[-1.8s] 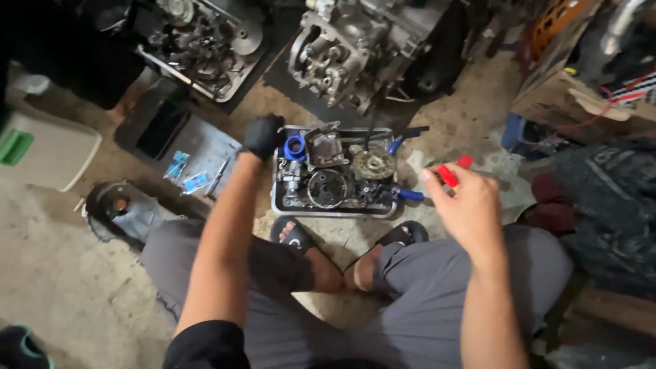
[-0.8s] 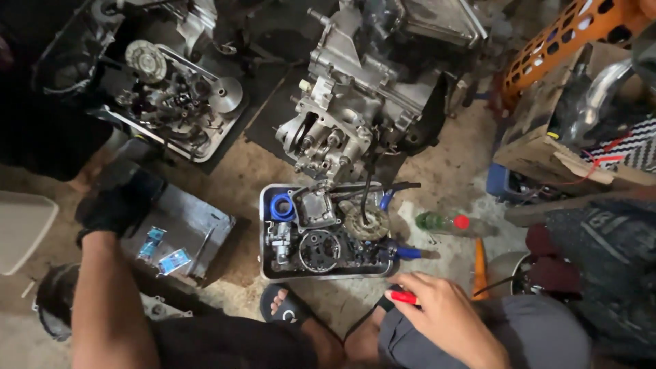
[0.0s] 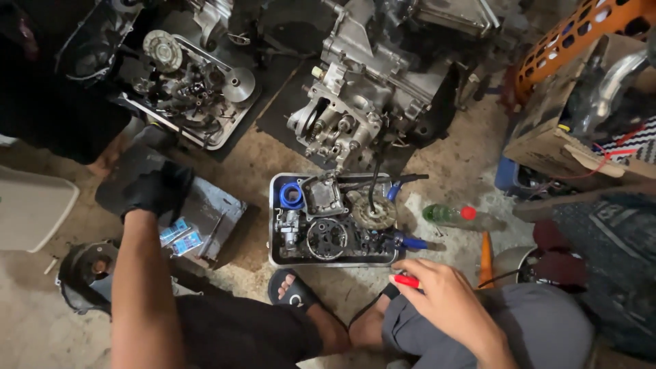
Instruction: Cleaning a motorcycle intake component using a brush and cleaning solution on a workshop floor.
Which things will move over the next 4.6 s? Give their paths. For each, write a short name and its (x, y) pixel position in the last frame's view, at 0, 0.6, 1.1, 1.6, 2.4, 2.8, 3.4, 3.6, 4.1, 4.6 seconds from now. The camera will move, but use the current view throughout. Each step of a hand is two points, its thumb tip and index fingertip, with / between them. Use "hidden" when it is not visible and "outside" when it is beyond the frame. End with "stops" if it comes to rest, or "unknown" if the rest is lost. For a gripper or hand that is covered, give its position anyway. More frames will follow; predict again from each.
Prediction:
paintbrush with red-tipped wooden handle: (407, 281) (402, 279) (438, 238) (455, 243) (451, 248) (453, 256) (452, 259) (448, 260) (447, 256) (439, 260)
left hand: (187, 172)/(150, 162) (220, 186)/(198, 166) (328, 230)/(321, 227) (303, 242)/(295, 245) (324, 246)/(324, 251) (323, 221)/(317, 212) (296, 197)/(291, 187) (291, 185)/(292, 186) (300, 183)/(292, 177) (283, 168)/(278, 177)
right hand: (404, 287)/(397, 267) (400, 286)/(397, 279) (431, 249)/(433, 243) (445, 255)/(447, 256) (442, 259)/(449, 264) (445, 265)/(445, 261) (442, 264)/(438, 256) (437, 266)/(431, 257) stops

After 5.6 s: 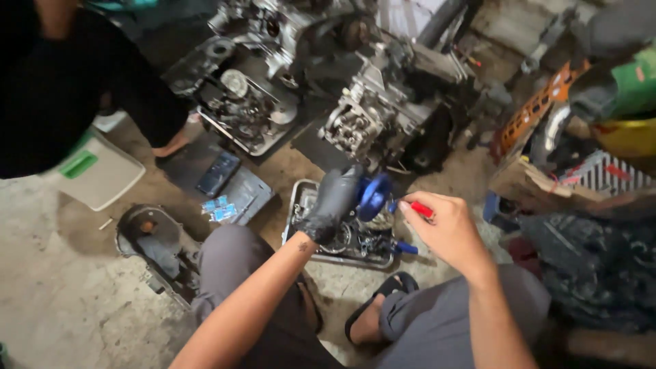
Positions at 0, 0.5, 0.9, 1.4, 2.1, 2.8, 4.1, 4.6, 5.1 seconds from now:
paintbrush with red-tipped wooden handle: (415, 208) (405, 165) (440, 152) (444, 148) (450, 192) (444, 188) (441, 183) (468, 176) (442, 188)
blue flared intake funnel: (374, 197) (364, 154) (362, 139) (383, 134) (376, 141) (366, 149) (377, 162) (366, 145) (357, 147)
left hand: (365, 168)/(368, 177) (355, 136)/(368, 149) (348, 136)/(357, 141) (378, 160)/(375, 117) (367, 175)/(372, 130) (360, 184)/(361, 136) (372, 202)/(378, 153) (365, 167)/(353, 133) (363, 182)/(358, 134)
right hand: (405, 211)/(402, 205) (405, 174)/(402, 171) (454, 130)/(437, 147) (453, 159)/(449, 139) (464, 187)/(447, 189) (456, 183)/(438, 182) (449, 178)/(436, 182) (495, 171)/(483, 170) (470, 186)/(453, 186)

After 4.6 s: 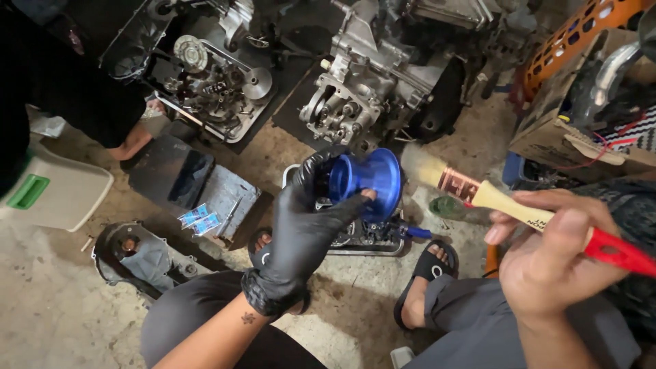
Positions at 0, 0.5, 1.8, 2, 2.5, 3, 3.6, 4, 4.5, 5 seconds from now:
paintbrush with red-tipped wooden handle: (523, 213) (486, 242) (540, 197) (530, 196) (505, 221) (504, 205) (489, 245) (460, 239) (497, 246) (498, 245)
blue flared intake funnel: (366, 183) (356, 193) (365, 212) (362, 214) (368, 222) (372, 223) (362, 202) (341, 187) (370, 171) (384, 157)
left hand: (368, 202)/(346, 155) (367, 223)/(354, 163) (386, 237)/(360, 168) (389, 237)/(357, 171) (370, 236)/(362, 184) (357, 204)/(369, 206) (366, 201)/(353, 177) (333, 166)/(346, 165) (347, 148)/(366, 140) (359, 135)/(386, 139)
right hand: (572, 215)/(545, 202) (535, 248)/(503, 236) (612, 216)/(573, 196) (592, 206)/(559, 195) (578, 197)/(528, 212) (572, 203)/(533, 196) (519, 259)/(507, 242) (461, 267)/(458, 233) (544, 230)/(506, 240) (561, 224)/(507, 235)

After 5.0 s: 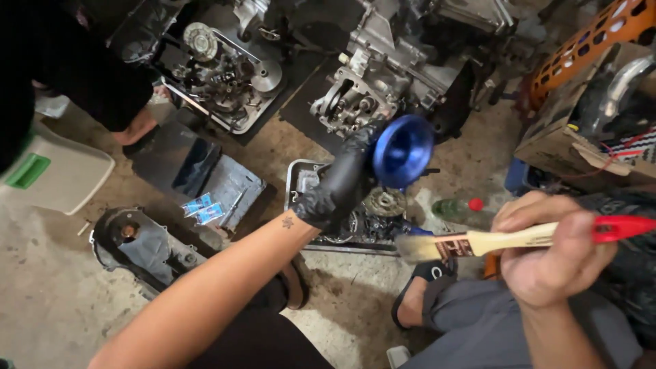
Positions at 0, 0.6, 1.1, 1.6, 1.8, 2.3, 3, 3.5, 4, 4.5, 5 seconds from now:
paintbrush with red-tipped wooden handle: (518, 239) (486, 216) (473, 208) (533, 187) (496, 182) (475, 196) (450, 189) (521, 203) (449, 228) (480, 215) (468, 201)
blue flared intake funnel: (402, 151) (383, 162) (388, 148) (396, 137) (411, 147) (416, 154) (413, 177) (356, 137) (370, 152) (384, 161) (383, 164)
left hand: (378, 127)/(404, 133) (363, 133)/(382, 134) (369, 128)/(379, 119) (391, 157)/(385, 117) (415, 174)/(409, 121) (414, 184)/(412, 126) (402, 202)/(414, 151) (365, 158)/(356, 113) (372, 164)/(370, 122) (393, 172)/(390, 123) (385, 170)/(385, 128)
right hand: (585, 219)/(527, 230) (520, 205)/(475, 206) (520, 204)/(477, 195) (535, 161)/(522, 157) (465, 169)/(468, 144) (431, 190)/(425, 154) (397, 202)/(432, 170) (598, 177)/(511, 182) (485, 228)/(452, 219) (506, 213)/(486, 206) (486, 204)/(473, 193)

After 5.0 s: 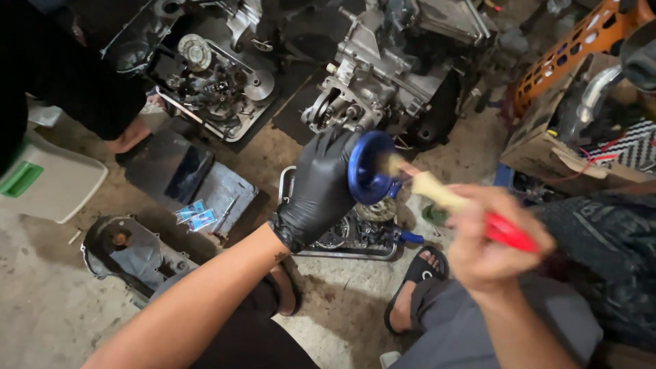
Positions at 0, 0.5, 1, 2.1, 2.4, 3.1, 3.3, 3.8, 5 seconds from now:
paintbrush with red-tipped wooden handle: (451, 201) (525, 215) (612, 165) (468, 220) (495, 221) (519, 141) (449, 164) (422, 172) (540, 121)
blue flared intake funnel: (371, 168) (382, 173) (361, 154) (337, 102) (352, 118) (359, 134) (364, 137) (368, 154) (365, 149)
red-capped plastic bottle of green liquid: (435, 214) (435, 214) (435, 214) (450, 216) (477, 215) (487, 190) (447, 211) (443, 220) (503, 145)
left hand: (373, 174)/(371, 134) (381, 174)/(386, 139) (369, 175)/(363, 131) (356, 124)/(337, 97) (353, 124)/(354, 101) (347, 139)/(368, 110) (357, 148)/(370, 113) (365, 162)/(376, 131) (355, 158)/(379, 125)
right hand: (468, 203)/(456, 193) (573, 211)/(537, 205) outside/(639, 166) (441, 210)/(469, 204) (466, 203)/(502, 205) (487, 161)/(471, 143) (419, 196)/(422, 180) (400, 204)/(440, 192) (494, 144)/(503, 111)

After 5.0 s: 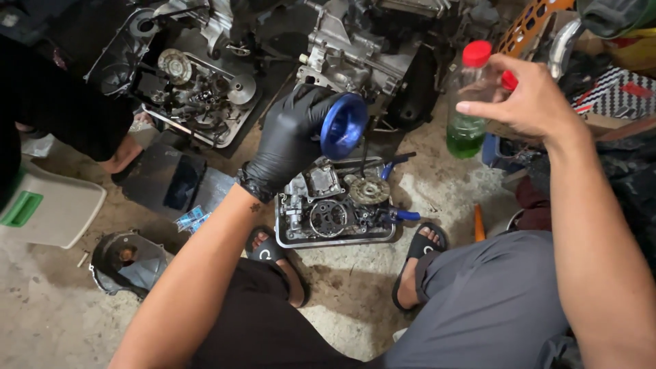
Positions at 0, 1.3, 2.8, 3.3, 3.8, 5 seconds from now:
paintbrush with red-tipped wooden handle: (508, 81) (488, 123) (478, 86) (399, 112) (389, 138) (408, 143)
blue flared intake funnel: (343, 126) (330, 123) (330, 112) (332, 133) (335, 142) (332, 132)
red-capped plastic bottle of green liquid: (470, 103) (459, 141) (419, 190) stops
left hand: (335, 137)/(353, 101) (326, 113)/(329, 87) (319, 113)/(325, 86) (325, 133)/(334, 101) (332, 153)/(338, 128) (327, 117)/(328, 110)
right hand: (469, 110)/(472, 77) (461, 150)/(467, 129) (523, 26)/(480, 72) (397, 121)/(389, 106) (391, 149)/(377, 133) (413, 141)/(398, 137)

